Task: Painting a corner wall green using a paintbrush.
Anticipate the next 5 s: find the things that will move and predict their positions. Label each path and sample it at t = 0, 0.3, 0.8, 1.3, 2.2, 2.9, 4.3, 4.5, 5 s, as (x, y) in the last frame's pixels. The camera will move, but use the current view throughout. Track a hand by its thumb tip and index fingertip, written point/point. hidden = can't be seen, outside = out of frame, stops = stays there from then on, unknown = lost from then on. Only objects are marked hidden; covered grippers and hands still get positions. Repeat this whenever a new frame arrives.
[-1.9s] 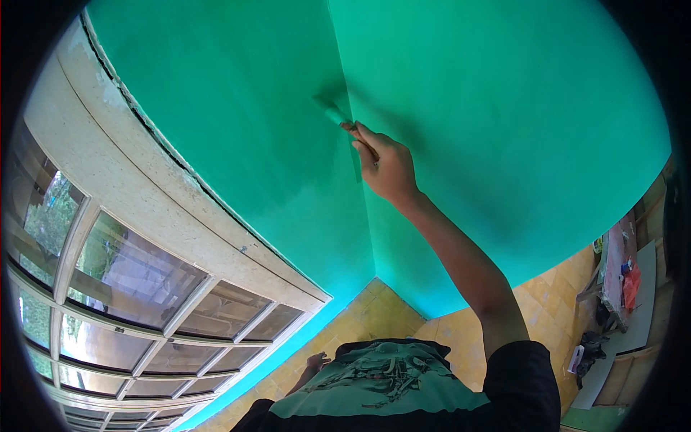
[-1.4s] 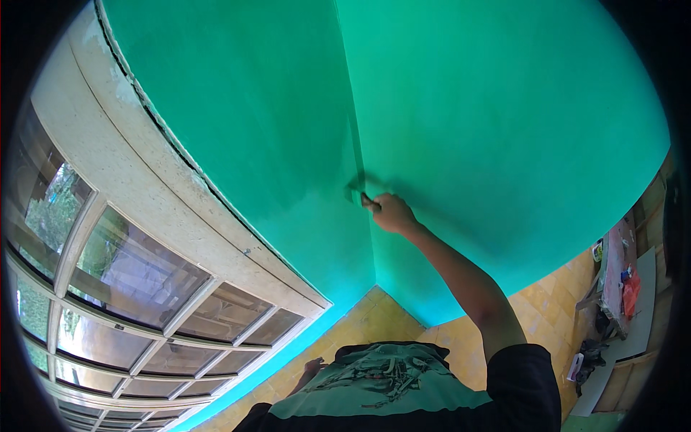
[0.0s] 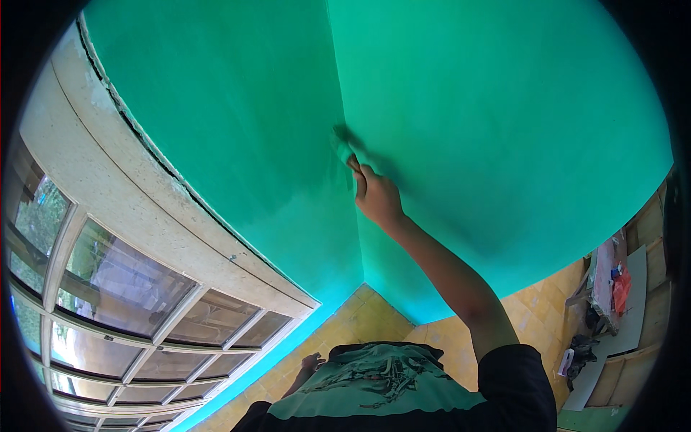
wooden-handled paintbrush with green paint: (350, 158) (347, 188) (352, 124) (345, 157) (350, 165) (346, 208) (342, 210) (355, 222) (342, 177)
left hand: (318, 353)/(323, 351) (320, 361)/(321, 357) (321, 359)/(323, 356) (315, 353)/(317, 354) (321, 361)/(320, 357) (322, 373)/(319, 369) (319, 367)/(312, 363) (321, 368)/(314, 362) unknown
right hand: (359, 171)/(361, 170) (357, 193)/(366, 197) (357, 143)/(359, 145) (358, 165)/(369, 170) (364, 176)/(370, 181) (354, 216)/(362, 220) (356, 222)/(360, 223) (360, 224)/(365, 229) (352, 196)/(357, 197)

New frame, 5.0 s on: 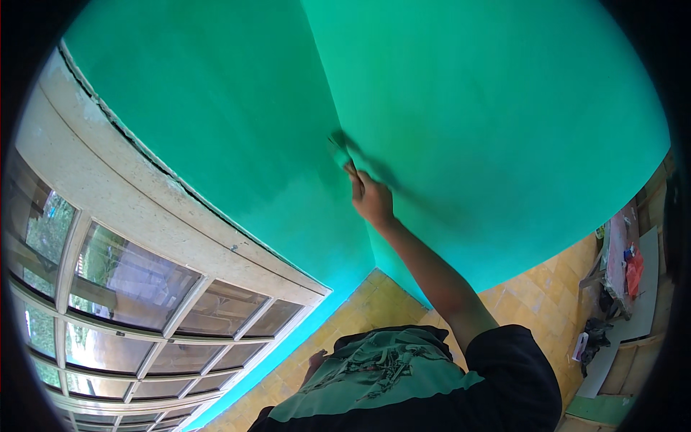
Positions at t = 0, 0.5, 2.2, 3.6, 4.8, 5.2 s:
wooden-handled paintbrush with green paint: (345, 161) (355, 163) (359, 172) (359, 229) (338, 151) (355, 225)
right hand: (357, 179)/(362, 180) (364, 168)/(367, 183) (367, 180)/(370, 193) (361, 230)/(366, 244) (348, 171)/(349, 193) (359, 227)/(364, 241)

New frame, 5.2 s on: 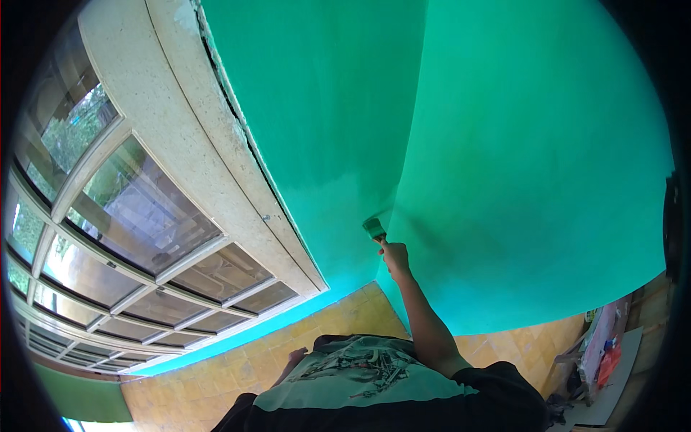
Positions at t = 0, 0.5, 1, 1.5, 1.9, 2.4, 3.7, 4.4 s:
wooden-handled paintbrush with green paint: (378, 234) (392, 160) (382, 197) (389, 207) (389, 182) (381, 235) (383, 193) (391, 197)
left hand: (307, 351)/(305, 346) (305, 348)/(302, 344) (294, 339)/(291, 335) (295, 341)/(292, 337) (284, 336)/(287, 339) (291, 349)/(293, 350) (309, 360)/(310, 360) (310, 363)/(311, 363)
right hand: (382, 237)/(382, 252) (402, 176)/(395, 197) (387, 207)/(385, 224) (396, 215)/(389, 227) (397, 195)/(393, 208) (385, 242)/(383, 256) (392, 205)/(385, 220) (398, 208)/(395, 226)

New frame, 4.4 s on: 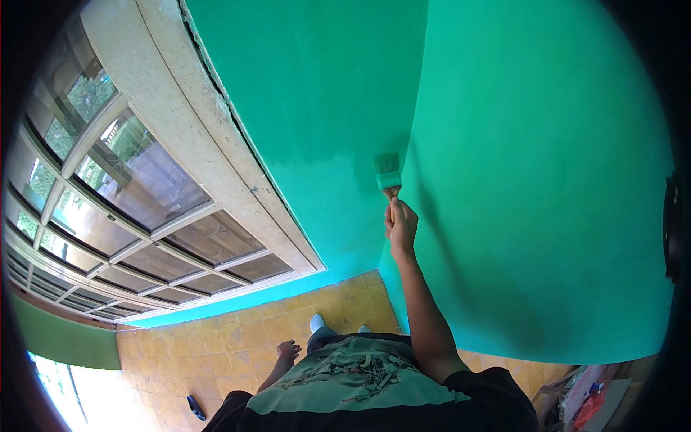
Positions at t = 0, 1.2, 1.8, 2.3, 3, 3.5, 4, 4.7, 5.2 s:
wooden-handled paintbrush with green paint: (390, 185) (380, 220) (376, 194) (365, 195) (357, 213) (354, 212) (355, 183) (353, 188) (369, 225)
right hand: (395, 198)/(390, 216) (382, 223)/(384, 241) (377, 203)/(377, 221) (368, 201)/(372, 224) (362, 219)/(365, 239) (356, 219)/(356, 238) (359, 196)/(360, 220) (360, 198)/(363, 222) (372, 226)/(374, 245)

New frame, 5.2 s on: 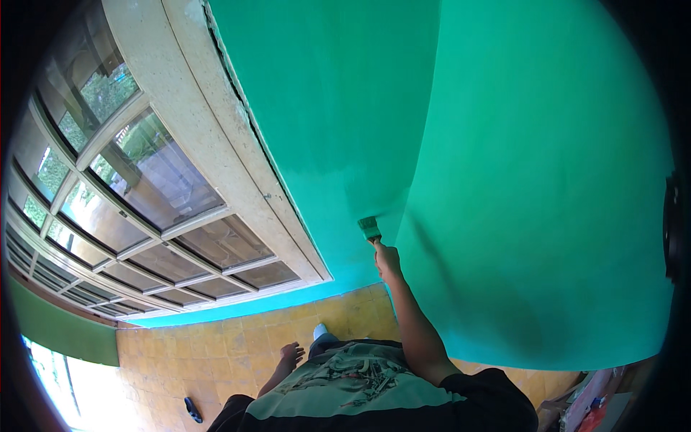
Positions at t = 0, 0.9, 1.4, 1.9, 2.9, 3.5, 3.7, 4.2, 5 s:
wooden-handled paintbrush with green paint: (373, 235) (364, 211) (369, 211) (364, 164) (368, 193) (366, 151) (369, 202) (375, 161) (351, 145)
right hand: (376, 237)/(377, 256) (367, 215)/(373, 238) (370, 219)/(371, 237) (370, 179)/(367, 207) (368, 202)/(371, 223) (372, 164)/(370, 195) (373, 209)/(373, 235) (379, 175)/(376, 204) (360, 163)/(360, 196)

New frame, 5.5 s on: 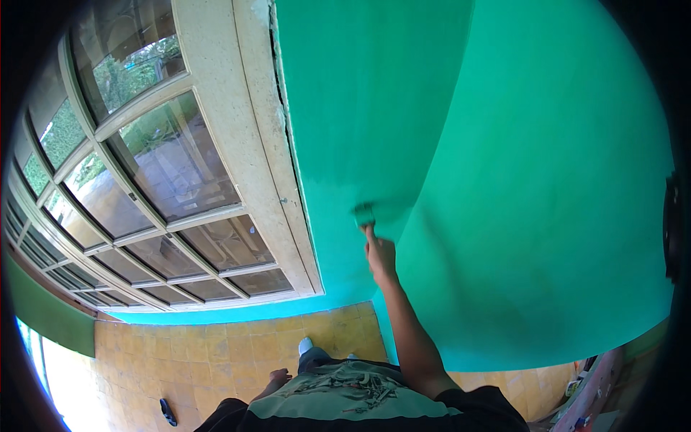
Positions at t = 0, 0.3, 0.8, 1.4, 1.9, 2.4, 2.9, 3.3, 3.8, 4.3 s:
wooden-handled paintbrush with green paint: (366, 221) (363, 191) (365, 208) (363, 239) (367, 202) (373, 180) (363, 235) (374, 168) (366, 250) (365, 241)
left hand: (285, 365)/(287, 365) (288, 358)/(289, 358) (288, 361)/(290, 361) (286, 358)/(288, 359) (286, 358)/(291, 358) (285, 361)/(286, 361) (285, 359)/(286, 360) (286, 360)/(288, 361) (288, 361)/(289, 362) (284, 351)/(287, 352)
right hand: (369, 226)/(369, 250) (364, 208)/(369, 229) (370, 214)/(381, 230) (366, 248)/(375, 260) (369, 218)/(375, 226) (375, 200)/(385, 216) (366, 246)/(370, 260) (376, 188)/(369, 213) (364, 253)/(364, 271) (366, 248)/(364, 265)

